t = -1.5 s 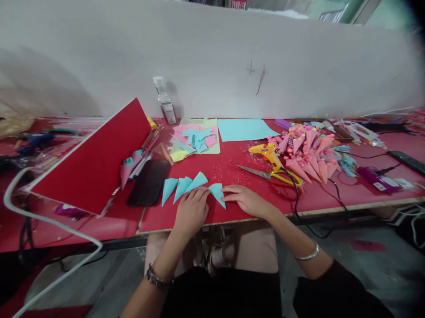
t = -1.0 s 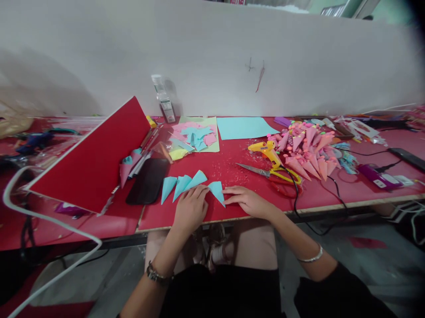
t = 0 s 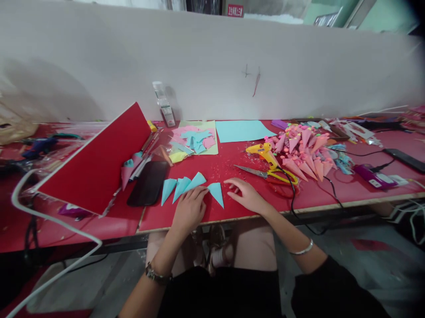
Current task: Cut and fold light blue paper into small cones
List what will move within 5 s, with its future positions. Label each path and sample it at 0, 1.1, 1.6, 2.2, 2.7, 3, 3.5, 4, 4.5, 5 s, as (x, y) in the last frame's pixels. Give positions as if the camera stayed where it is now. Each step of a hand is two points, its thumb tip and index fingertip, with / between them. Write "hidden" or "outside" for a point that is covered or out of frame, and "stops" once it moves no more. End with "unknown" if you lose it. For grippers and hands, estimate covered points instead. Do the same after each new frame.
light blue paper cone: (216, 193) (214, 155) (211, 147) (209, 159) (209, 160) (210, 162) stops
left hand: (202, 201)/(210, 191) (211, 160)/(209, 159) (210, 149)/(208, 147) (209, 154)/(202, 162) (203, 152)/(202, 154) (205, 152)/(204, 155) (204, 152)/(203, 154) (204, 151)/(202, 155) stops
right hand: (229, 194)/(223, 184) (222, 153)/(224, 137) (214, 150)/(215, 150) (210, 157)/(212, 161) (210, 159)/(211, 163) (207, 162)/(208, 163) stops

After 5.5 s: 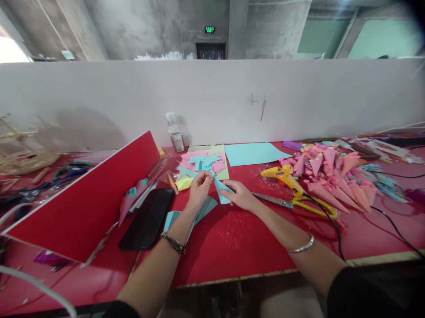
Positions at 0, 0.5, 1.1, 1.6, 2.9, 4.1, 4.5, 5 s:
left hand: (212, 177)/(211, 180) (213, 175)/(212, 177) (211, 174)/(211, 177) (220, 180)/(217, 183) (205, 170)/(204, 175) (205, 169)/(205, 178) (214, 175)/(212, 167) (216, 175)/(215, 181)

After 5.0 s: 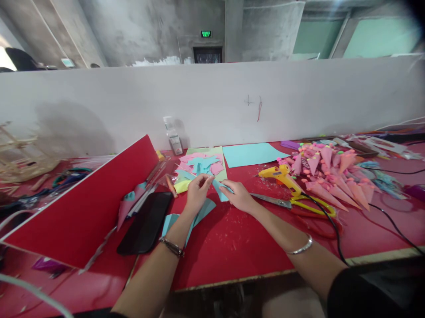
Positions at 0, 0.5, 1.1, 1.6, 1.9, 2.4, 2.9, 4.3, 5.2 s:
light blue paper cone: (220, 190) (220, 189) (220, 190) (226, 185) (228, 181) (222, 177) (222, 177) (210, 187) (210, 187)
light blue paper cone: (205, 209) (205, 209) (205, 209) (205, 209) (205, 209) (205, 209) (205, 209) (209, 209) (240, 232)
left hand: (213, 177)/(213, 183) (194, 170)/(197, 184) (212, 176)/(211, 175) (217, 182)/(216, 186) (217, 182)/(213, 189) (208, 175)/(207, 187) (201, 173)/(202, 174) (201, 171)/(201, 181) (229, 187)/(226, 195)
right hand: (220, 188)/(224, 194) (221, 187)/(224, 193) (221, 188)/(224, 194) (228, 179)/(235, 185) (234, 171)/(232, 181) (225, 178)/(227, 188) (227, 177)/(230, 188) (214, 205)/(212, 206) (252, 229)/(244, 228)

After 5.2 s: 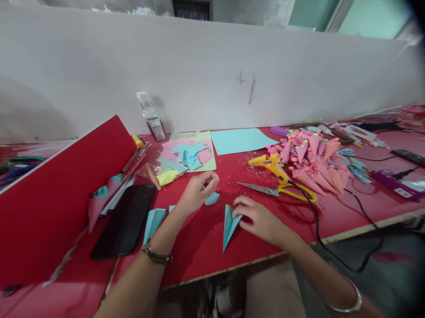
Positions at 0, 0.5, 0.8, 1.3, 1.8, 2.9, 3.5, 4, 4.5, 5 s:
light blue paper cone: (230, 225) (230, 219) (236, 222) (234, 234) (228, 227) (219, 218) stops
yellow hot glue gun: (270, 164) (270, 164) (270, 164) (270, 164) (270, 164) (250, 205) (249, 205) (248, 202) (245, 192) (242, 185)
right hand: (241, 221)/(233, 221) (245, 220)/(234, 222) (250, 219)/(238, 220) (253, 222)/(234, 224) (280, 176)/(283, 165) (261, 216)/(261, 201) (263, 214)/(260, 201) (262, 208)/(259, 195) (259, 200)/(257, 188) (256, 193)/(254, 183)

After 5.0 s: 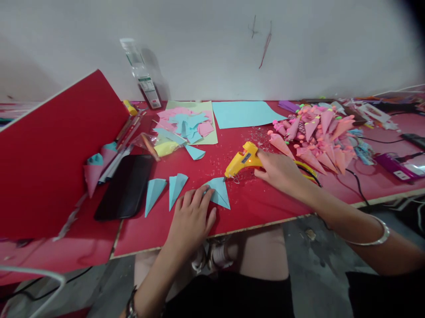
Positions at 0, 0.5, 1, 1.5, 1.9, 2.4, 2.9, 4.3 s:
yellow hot glue gun: (244, 159) (247, 155) (275, 137) stops
right hand: (257, 168)/(256, 158) (255, 164)/(257, 153) (277, 148)/(275, 144) (287, 152)/(286, 151) (245, 195)/(231, 192) (236, 195)/(218, 196) (227, 190)/(211, 188) (249, 202)/(237, 204)

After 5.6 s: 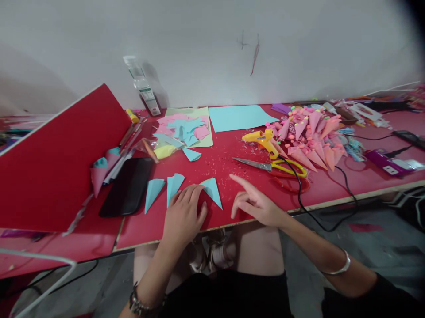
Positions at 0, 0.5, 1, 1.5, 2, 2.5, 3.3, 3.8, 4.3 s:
light blue paper cone: (212, 190) (211, 196) (210, 192) (213, 148) (211, 151) stops
light blue paper cone: (174, 185) (174, 185) (174, 185) (174, 185) (175, 186) (201, 192) (207, 194) (204, 187) (206, 187)
yellow hot glue gun: (263, 140) (263, 140) (263, 140) (263, 140) (263, 140) (263, 140) (263, 140) (271, 129) (239, 174)
left hand: (203, 202)/(204, 188) (199, 205)/(205, 190) (202, 206)/(210, 198) (184, 204)/(191, 203) (171, 197)/(170, 188) (195, 207)/(196, 192) (209, 216)/(212, 194) (210, 216)/(209, 192) (208, 215)/(207, 191)
right hand: (236, 203)/(230, 176) (216, 194)/(201, 182) (213, 194)/(203, 173) (217, 158)/(216, 143) (221, 160)/(221, 152) (216, 193)/(191, 186) (267, 150)/(277, 138) (271, 145)/(275, 135) (245, 183)/(248, 169)

